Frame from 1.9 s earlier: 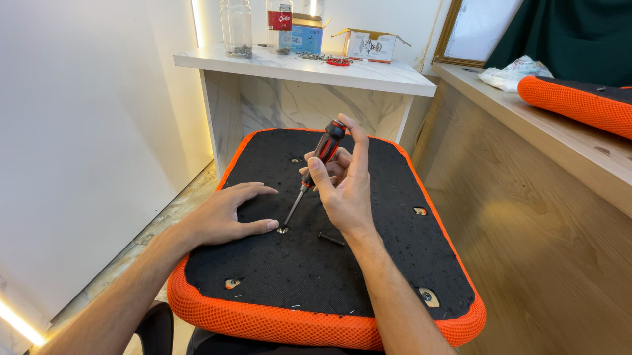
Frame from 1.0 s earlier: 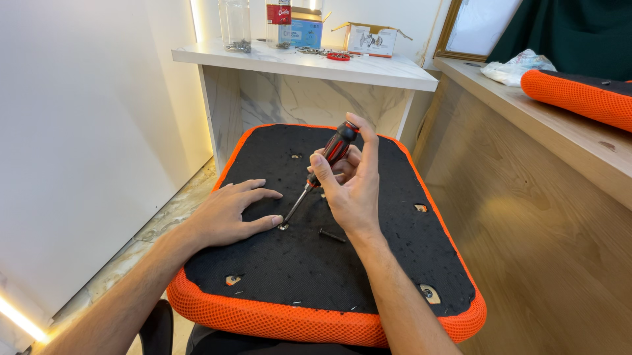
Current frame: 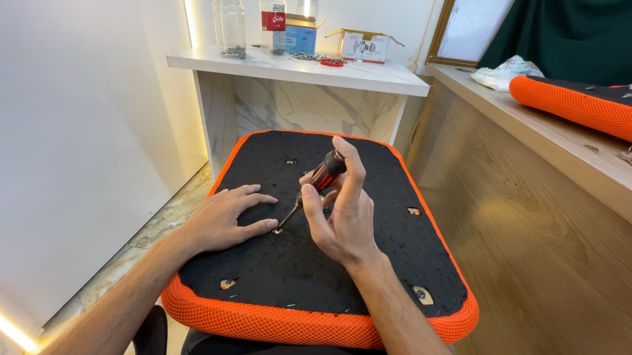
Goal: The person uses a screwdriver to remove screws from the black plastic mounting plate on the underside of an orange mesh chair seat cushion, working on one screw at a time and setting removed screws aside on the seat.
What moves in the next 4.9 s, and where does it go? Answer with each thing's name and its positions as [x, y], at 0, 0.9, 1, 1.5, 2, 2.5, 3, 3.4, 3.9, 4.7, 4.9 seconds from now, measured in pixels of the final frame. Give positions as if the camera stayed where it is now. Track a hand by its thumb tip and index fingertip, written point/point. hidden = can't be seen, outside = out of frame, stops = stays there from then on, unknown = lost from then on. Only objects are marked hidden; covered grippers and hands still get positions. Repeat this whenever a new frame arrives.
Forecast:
red and black screwdriver: [313, 185] [305, 172] [302, 168] [304, 168] [306, 170] [310, 170] [312, 169] [318, 176] [313, 174] [310, 168] [314, 169]
right hand: [308, 187]/[340, 140] [304, 164]/[333, 122] [300, 160]/[324, 117] [313, 162]/[289, 151] [316, 165]/[297, 154] [322, 165]/[299, 155] [317, 164]/[300, 157] [304, 164]/[305, 158] [297, 165]/[292, 166] [298, 165]/[299, 159] [314, 163]/[309, 153]

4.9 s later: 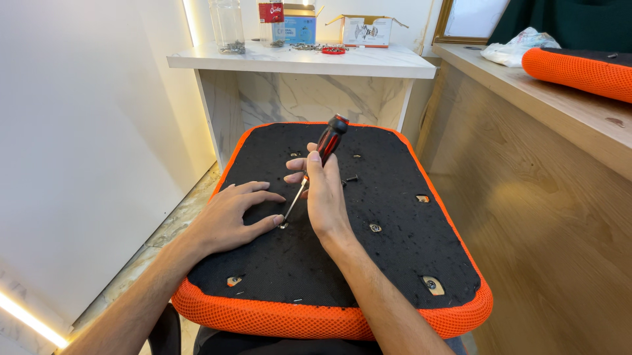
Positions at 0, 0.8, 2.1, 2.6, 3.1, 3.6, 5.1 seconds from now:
red and black screwdriver: [316, 162] [310, 158] [298, 159] [297, 160] [307, 160] [319, 162] [317, 167]
left hand: [280, 222]/[280, 201] [291, 226]/[287, 217] [273, 232]/[285, 215] [269, 232]/[283, 214] [283, 226]/[284, 214] [281, 228]/[285, 216] [278, 228]/[288, 214]
right hand: [316, 155]/[311, 145] [308, 159]/[305, 156] [294, 163]/[294, 149] [290, 167]/[293, 152] [316, 156]/[301, 140] [326, 153]/[312, 146] [298, 158]/[299, 161]

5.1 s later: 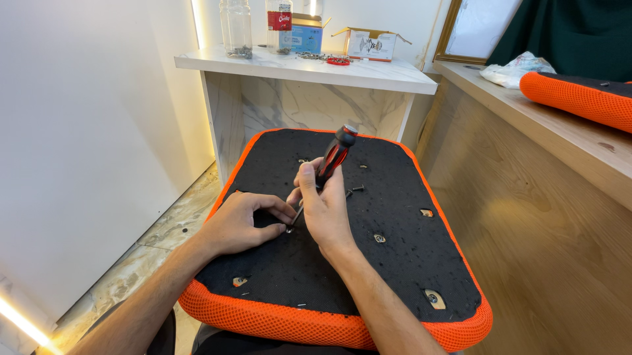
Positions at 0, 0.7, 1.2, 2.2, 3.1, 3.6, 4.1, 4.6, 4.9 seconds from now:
red and black screwdriver: [323, 173] [318, 167] [318, 165] [314, 165] [317, 165] [314, 163] [314, 166] [318, 168] [323, 170]
left hand: [281, 231]/[291, 218] [289, 233]/[288, 218] [288, 232]/[288, 218] [288, 231]/[288, 218] [287, 233]/[290, 219] [282, 226]/[290, 210] stops
right hand: [305, 163]/[305, 166] [331, 161]/[311, 153] [329, 161]/[309, 151] [325, 159]/[305, 150] [324, 160]/[309, 152] [319, 162]/[304, 152] [331, 159]/[305, 150] [335, 160]/[313, 151] [315, 159]/[311, 159]

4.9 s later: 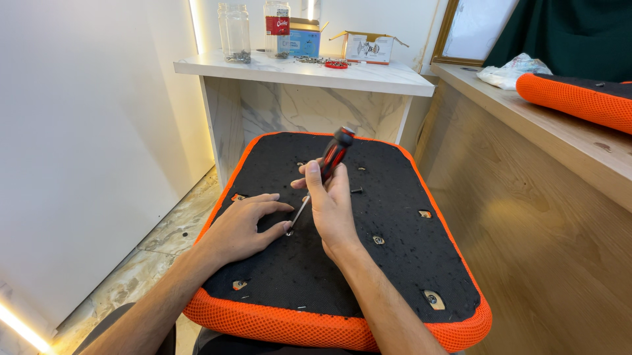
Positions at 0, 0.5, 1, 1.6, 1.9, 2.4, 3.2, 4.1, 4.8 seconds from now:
red and black screwdriver: [322, 173] [325, 177] [324, 177] [319, 172] [323, 176] [327, 179] [326, 177] [321, 173] [416, 165]
left hand: [288, 228]/[289, 210] [286, 228]/[288, 211] [287, 227]/[288, 210] [288, 227]/[290, 210] [287, 228]/[289, 210] [288, 227]/[289, 210] [285, 226]/[287, 208] [288, 232]/[289, 223] [354, 191]/[345, 162]
right hand: [314, 161]/[310, 162] [310, 168]/[317, 160] [311, 166]/[312, 163] [331, 163]/[308, 156] [313, 162]/[305, 165] [319, 160]/[313, 168] [340, 165]/[323, 159] [302, 171]/[298, 173] [416, 145]/[404, 157]

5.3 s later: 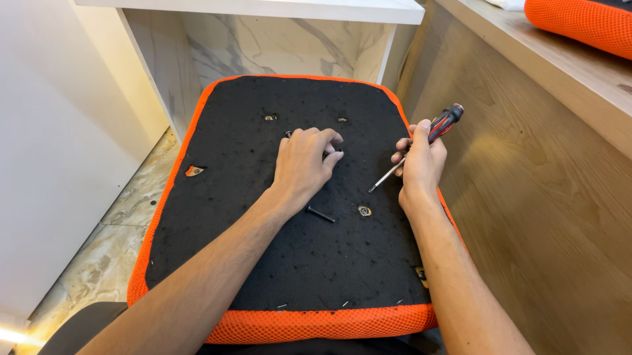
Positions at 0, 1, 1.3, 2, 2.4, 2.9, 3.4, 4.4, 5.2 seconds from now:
red and black screwdriver: [423, 143] [468, 173] [503, 187] [508, 185] [497, 187] [470, 138] [494, 174] [479, 155] [435, 135]
small black screw: hidden [396, 166] [429, 189] [421, 185] [417, 185] [408, 176] [411, 188] stops
left hand: [338, 155]/[338, 145] [395, 170]/[397, 157] [431, 187]/[433, 180] [423, 184]/[426, 177] [415, 190]/[421, 181] [412, 188]/[414, 179] [410, 193]/[416, 175] stops
right hand: [428, 120]/[411, 131] [490, 159]/[469, 162] [529, 177]/[504, 175] [521, 174]/[515, 175] [512, 176]/[504, 179] [461, 135]/[471, 125] [491, 168]/[505, 163] [465, 154]/[486, 137] [430, 133]/[443, 84]

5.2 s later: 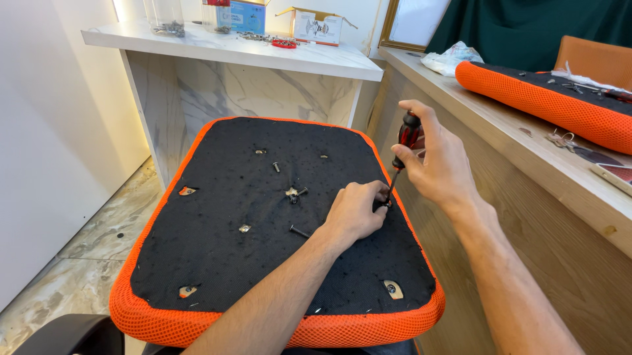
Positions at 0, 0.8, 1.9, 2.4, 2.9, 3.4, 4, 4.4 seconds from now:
red and black screwdriver: [402, 153] [418, 155] [419, 155] [423, 155] [428, 155] [428, 156] [423, 154] [430, 156]
left hand: [382, 210]/[386, 190] [388, 218]/[388, 191] [391, 220]/[384, 202] [390, 216]/[377, 188] [390, 214]/[367, 192] stops
right hand: [398, 151]/[408, 108] [415, 150]/[437, 106] [410, 152]/[436, 106] [413, 152]/[446, 113] [424, 151]/[453, 105] [419, 154]/[457, 109] [416, 153]/[452, 104] [423, 152]/[462, 113]

